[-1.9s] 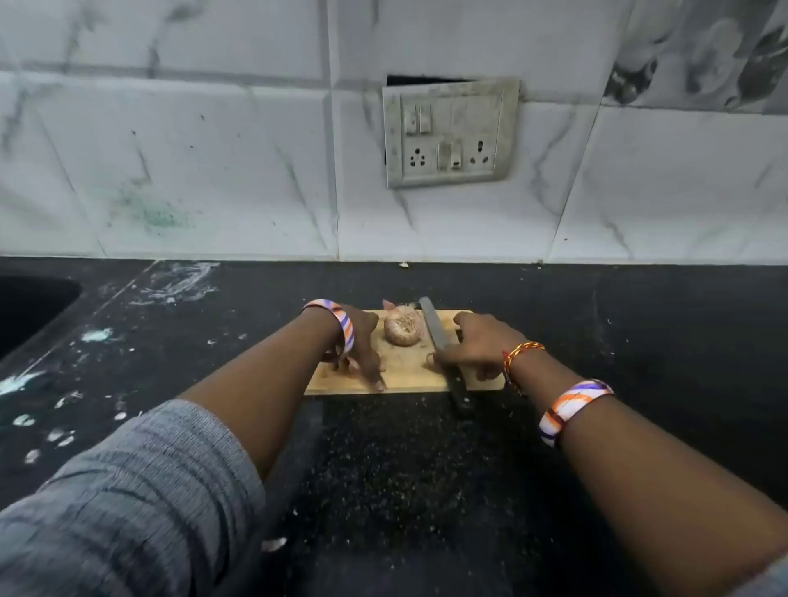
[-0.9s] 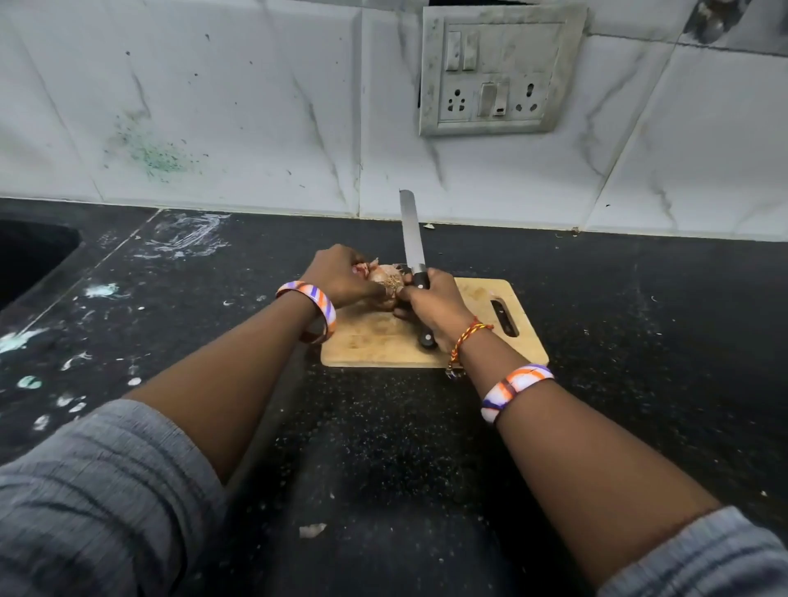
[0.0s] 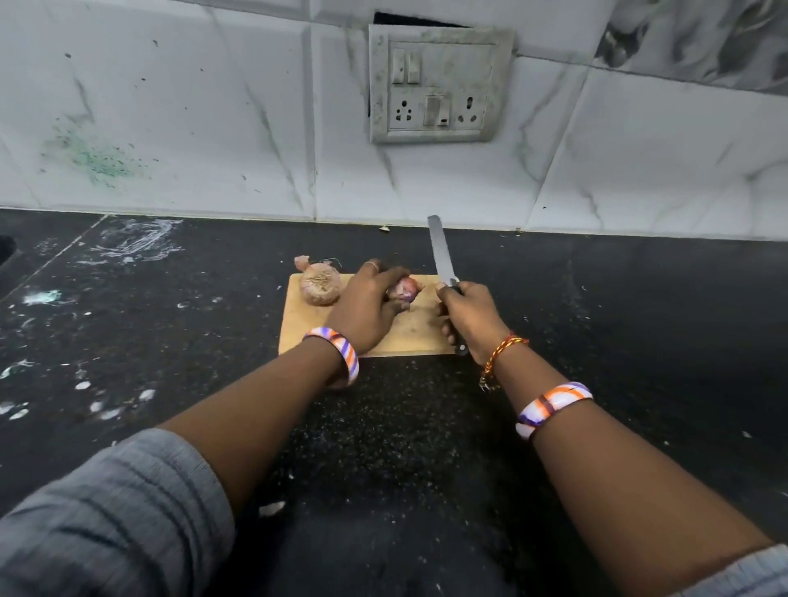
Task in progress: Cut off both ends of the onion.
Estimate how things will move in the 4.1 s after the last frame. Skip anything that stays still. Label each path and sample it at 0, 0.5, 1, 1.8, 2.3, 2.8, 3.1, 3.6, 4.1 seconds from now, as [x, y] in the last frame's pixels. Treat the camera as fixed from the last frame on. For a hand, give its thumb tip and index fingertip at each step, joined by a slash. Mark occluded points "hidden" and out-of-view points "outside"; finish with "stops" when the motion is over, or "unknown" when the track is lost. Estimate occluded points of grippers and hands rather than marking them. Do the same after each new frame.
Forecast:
small red onion: [405, 289] [395, 301] [392, 302] [390, 303] [378, 290] [384, 300] [380, 299] stops
black-handled knife: [447, 277] [444, 325] [432, 327] [411, 305] [444, 300] [429, 330] [426, 325] [411, 325] [397, 304]
left hand: [401, 300]/[405, 267] [395, 309]/[391, 280] [392, 309]/[388, 282] [392, 309]/[388, 289] [373, 300]/[385, 269] [372, 294]/[383, 272] [380, 304]/[380, 280] [373, 295]/[370, 276] [372, 298]/[370, 279]
right hand: [440, 288]/[433, 294] [449, 329]/[441, 294] [436, 334]/[421, 297] [419, 342]/[416, 294] [458, 335]/[444, 282] [437, 348]/[426, 301] [434, 340]/[426, 298] [421, 338]/[413, 297] [410, 343]/[401, 294]

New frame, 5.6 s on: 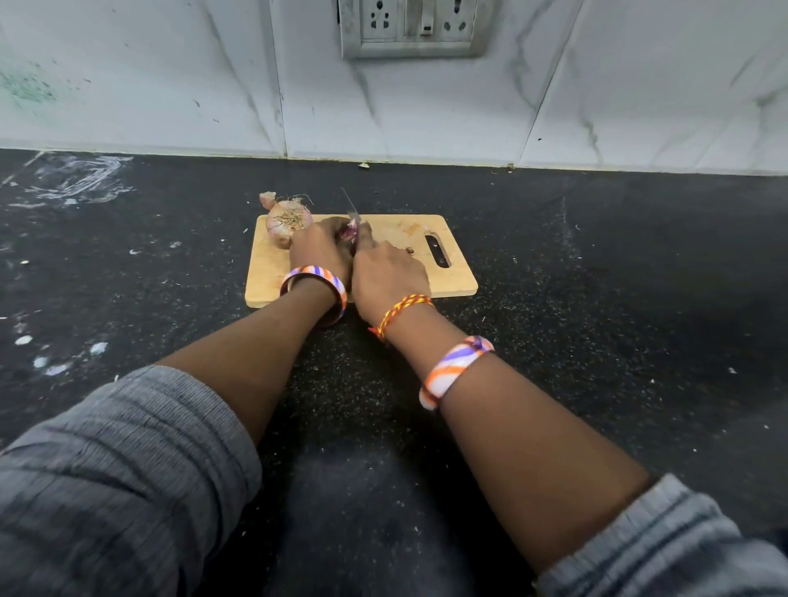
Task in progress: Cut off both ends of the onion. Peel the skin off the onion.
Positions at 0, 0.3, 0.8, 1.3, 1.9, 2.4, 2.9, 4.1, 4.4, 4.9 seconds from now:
small red onion: [350, 233] [352, 237] [350, 232] [356, 239] [359, 236] [367, 237] [365, 241] [375, 230] [374, 229] [370, 247]
black-handled knife: [356, 215] [360, 231] [369, 262] [430, 244] [418, 219] stops
left hand: [349, 230]/[347, 220] [339, 236]/[340, 220] [341, 222]/[347, 212] [353, 227]/[345, 221] [363, 240]/[348, 225] [351, 246]/[349, 231] [342, 244]/[348, 241] [354, 236]/[355, 223] [363, 234]/[357, 223] [342, 232]/[345, 237]
right hand: [374, 254]/[370, 207] [382, 288]/[371, 234] [407, 310]/[393, 241] [448, 283]/[452, 245] [362, 272]/[372, 193] [362, 256]/[364, 225] [359, 244]/[361, 219] [378, 235]/[370, 214] [374, 232]/[371, 231] [359, 260]/[365, 241]

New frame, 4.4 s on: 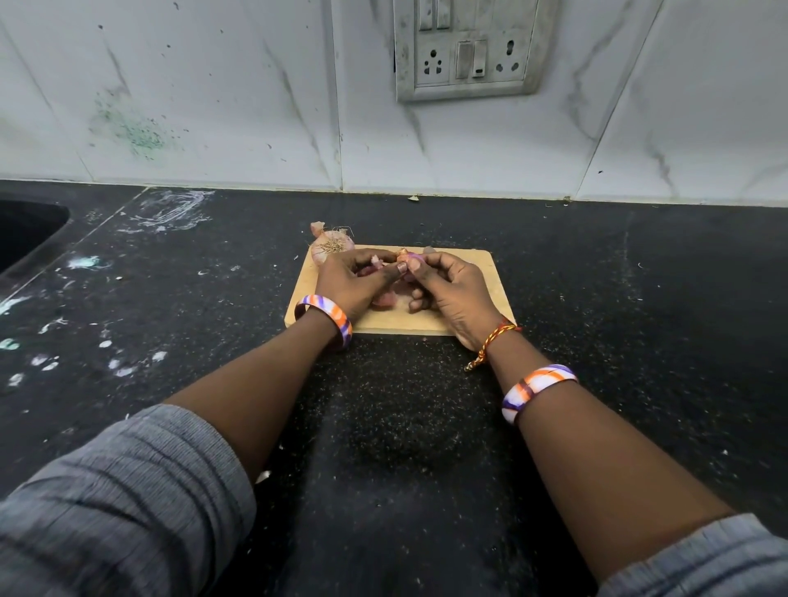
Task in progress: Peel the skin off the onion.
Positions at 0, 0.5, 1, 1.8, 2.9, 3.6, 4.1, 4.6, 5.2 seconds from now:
small red onion: [410, 261] [405, 278] [407, 269] [405, 271] [408, 270] [405, 279] [409, 270] [409, 269] [402, 264]
left hand: [399, 265]/[395, 254] [380, 263]/[383, 267] [389, 262]/[395, 246] [380, 262]/[387, 274] [388, 267]/[394, 257] [388, 271]/[396, 272] [389, 269]/[395, 267] [390, 268]/[387, 269] [380, 265]/[382, 271]
right hand: [409, 264]/[407, 263] [393, 290]/[402, 272] [405, 271]/[404, 257] [399, 292]/[399, 263] [401, 276]/[406, 265] [402, 273]/[401, 269] [398, 287]/[408, 261] [399, 282]/[404, 261] [400, 277]/[401, 256]

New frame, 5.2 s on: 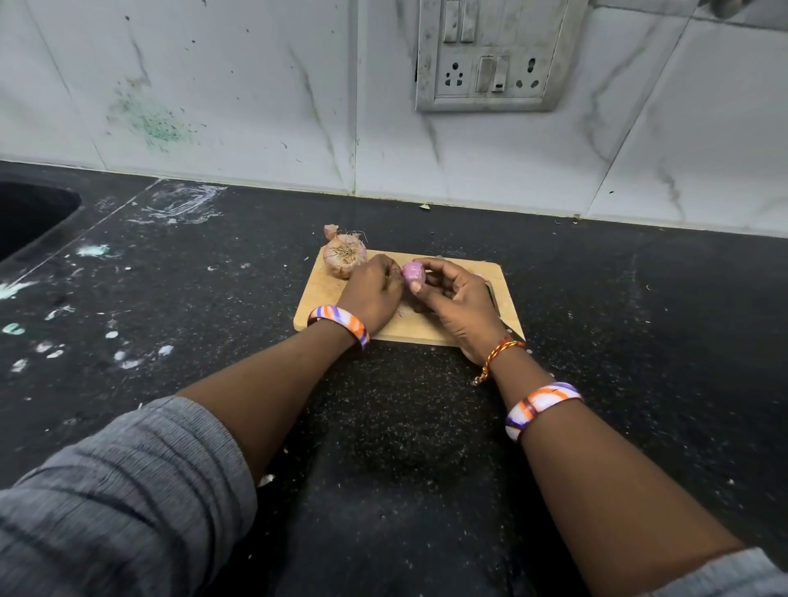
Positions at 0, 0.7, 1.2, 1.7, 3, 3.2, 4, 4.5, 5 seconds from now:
left hand: [392, 271]/[393, 278] [400, 271]/[412, 257] [407, 276]/[409, 272] [401, 279]/[407, 281] [398, 281]/[400, 285] [398, 282]/[399, 287] [402, 272]/[411, 260] [416, 290]/[398, 274] [399, 278]/[407, 267]
right hand: [411, 285]/[413, 264] [417, 282]/[418, 256] [414, 299]/[420, 257] [409, 303]/[417, 265] [409, 305]/[411, 268] [407, 305]/[410, 267] [430, 265]/[407, 274] [417, 276]/[411, 260] [420, 267]/[420, 266]

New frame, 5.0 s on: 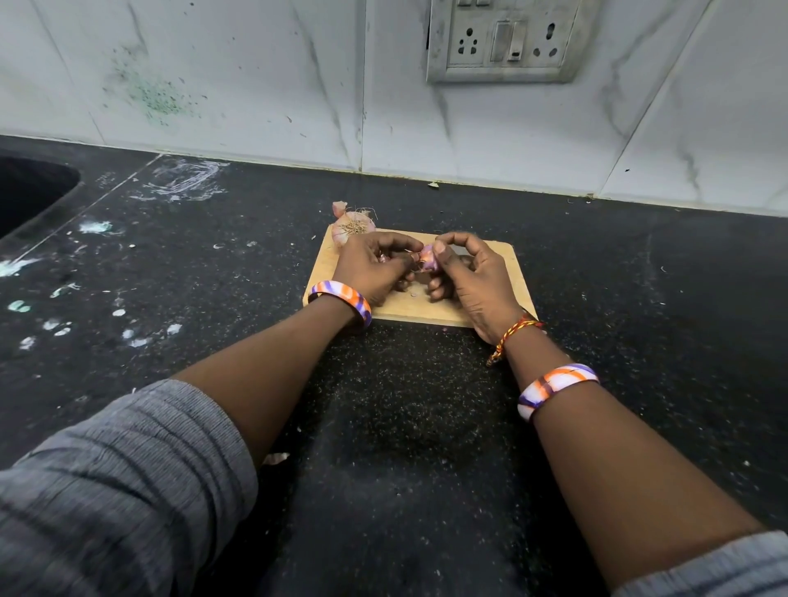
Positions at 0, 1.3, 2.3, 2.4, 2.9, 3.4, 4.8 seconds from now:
left hand: [410, 257]/[418, 246] [408, 257]/[413, 265] [405, 259]/[410, 265] [403, 255]/[408, 262] [410, 257]/[411, 252] [410, 255]/[412, 259] [410, 253]/[413, 260]
right hand: [432, 246]/[432, 244] [415, 273]/[419, 245] [412, 284]/[414, 248] [415, 278]/[415, 247] [417, 280]/[419, 237] [420, 273]/[416, 248] [419, 280]/[424, 247]

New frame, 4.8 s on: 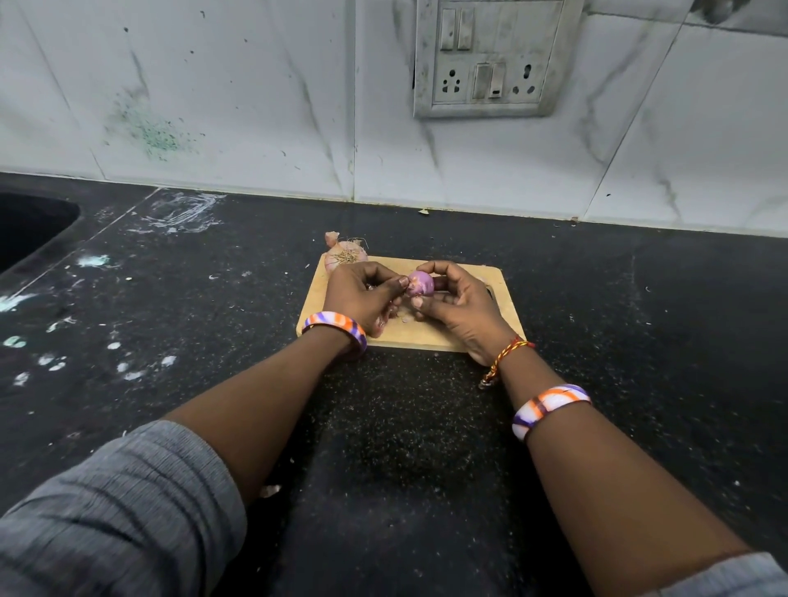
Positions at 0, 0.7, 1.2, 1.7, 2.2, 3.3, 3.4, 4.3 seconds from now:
left hand: [400, 280]/[404, 287] [407, 280]/[415, 282] [406, 295]/[407, 282] [406, 288]/[410, 281] [403, 286]/[415, 284] [403, 291]/[396, 297] [408, 290]/[400, 296] [403, 294]/[398, 294]
right hand: [410, 306]/[414, 274] [422, 285]/[429, 268] [413, 308]/[413, 277] [417, 292]/[410, 270] [428, 292]/[421, 267] [431, 286]/[432, 268] [428, 287]/[431, 268] [430, 288]/[417, 274]

